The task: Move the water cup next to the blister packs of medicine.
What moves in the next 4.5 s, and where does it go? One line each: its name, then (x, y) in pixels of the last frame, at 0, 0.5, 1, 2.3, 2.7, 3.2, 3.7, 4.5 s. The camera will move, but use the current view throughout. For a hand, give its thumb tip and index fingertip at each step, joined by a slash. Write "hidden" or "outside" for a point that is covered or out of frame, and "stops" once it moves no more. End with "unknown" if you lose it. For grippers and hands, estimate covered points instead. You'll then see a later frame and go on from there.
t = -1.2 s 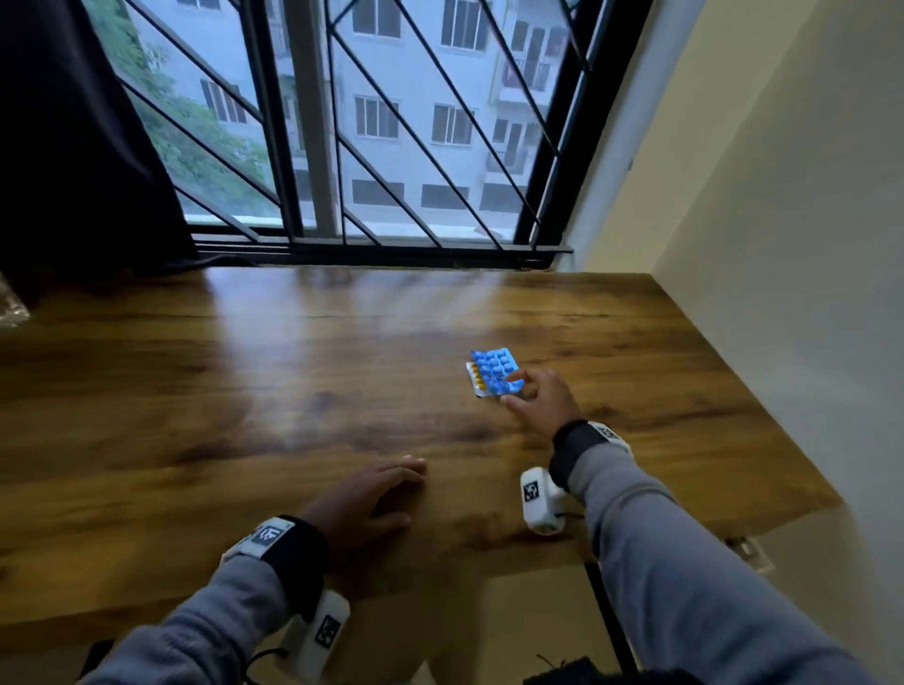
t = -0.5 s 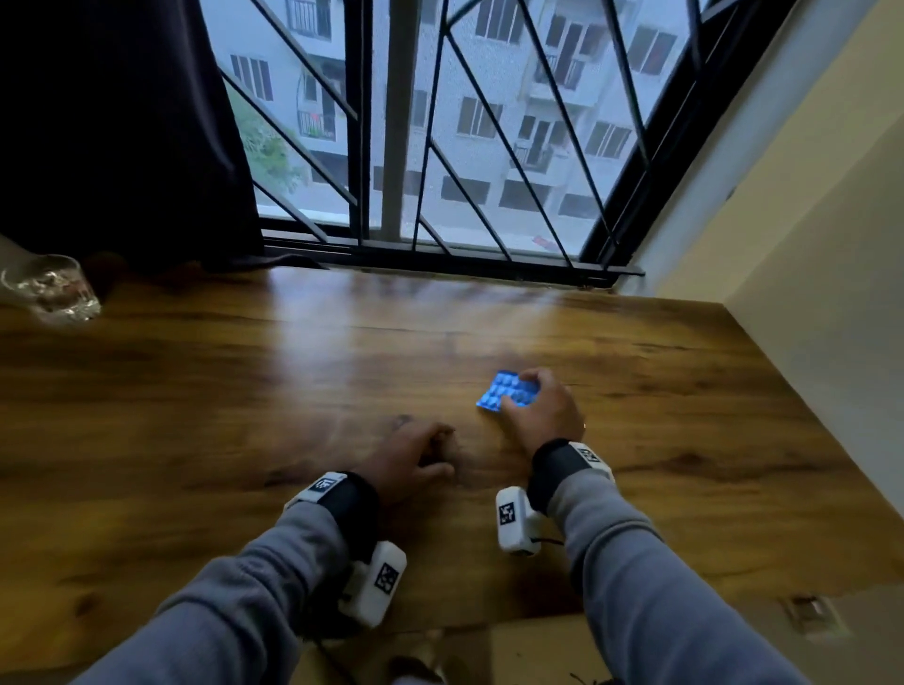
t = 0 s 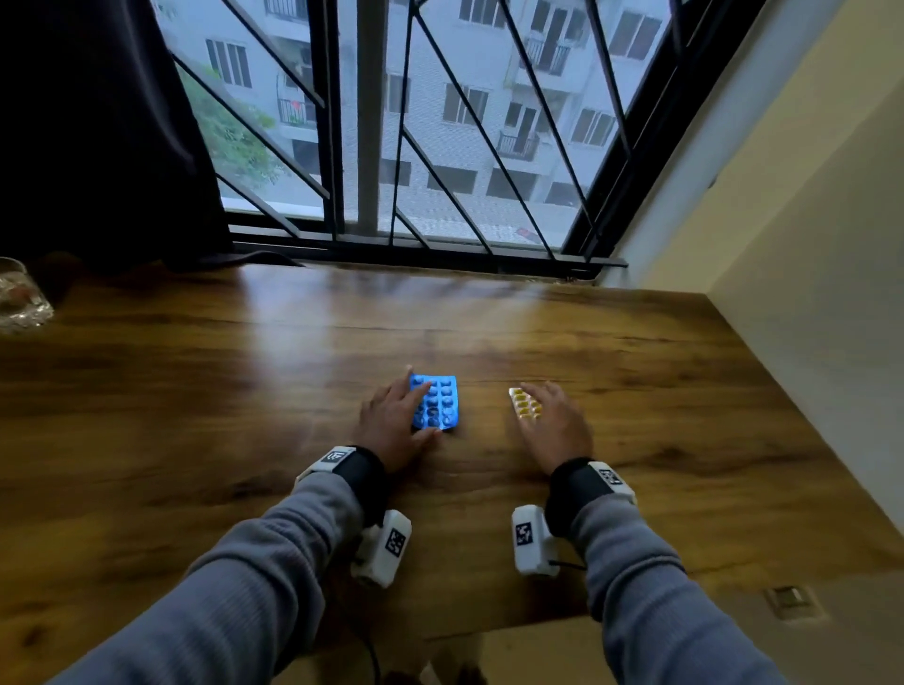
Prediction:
blue blister pack: (434, 403) (449, 394) (450, 395) hidden hidden hidden (453, 386) (453, 386)
blister pack of yellow pills: (528, 404) (507, 395) (503, 390) hidden hidden hidden hidden (506, 390)
clear glass water cup: (17, 297) (17, 297) (17, 297) (17, 297) (11, 291) (36, 310) (157, 357) (393, 391)
left hand: (439, 427)/(426, 376) (457, 417)/(431, 361) (451, 416)/(411, 350) (48, 450)/(33, 426) (50, 449)/(36, 428) (40, 441)/(36, 423) (83, 404)/(78, 392) (363, 412)/(360, 386)
right hand: (519, 415)/(520, 385) (503, 410)/(503, 383) (493, 394)/(501, 363) (5, 333)/(48, 282) outside/(16, 278) outside/(37, 288) (133, 394)/(151, 334) (373, 421)/(404, 373)

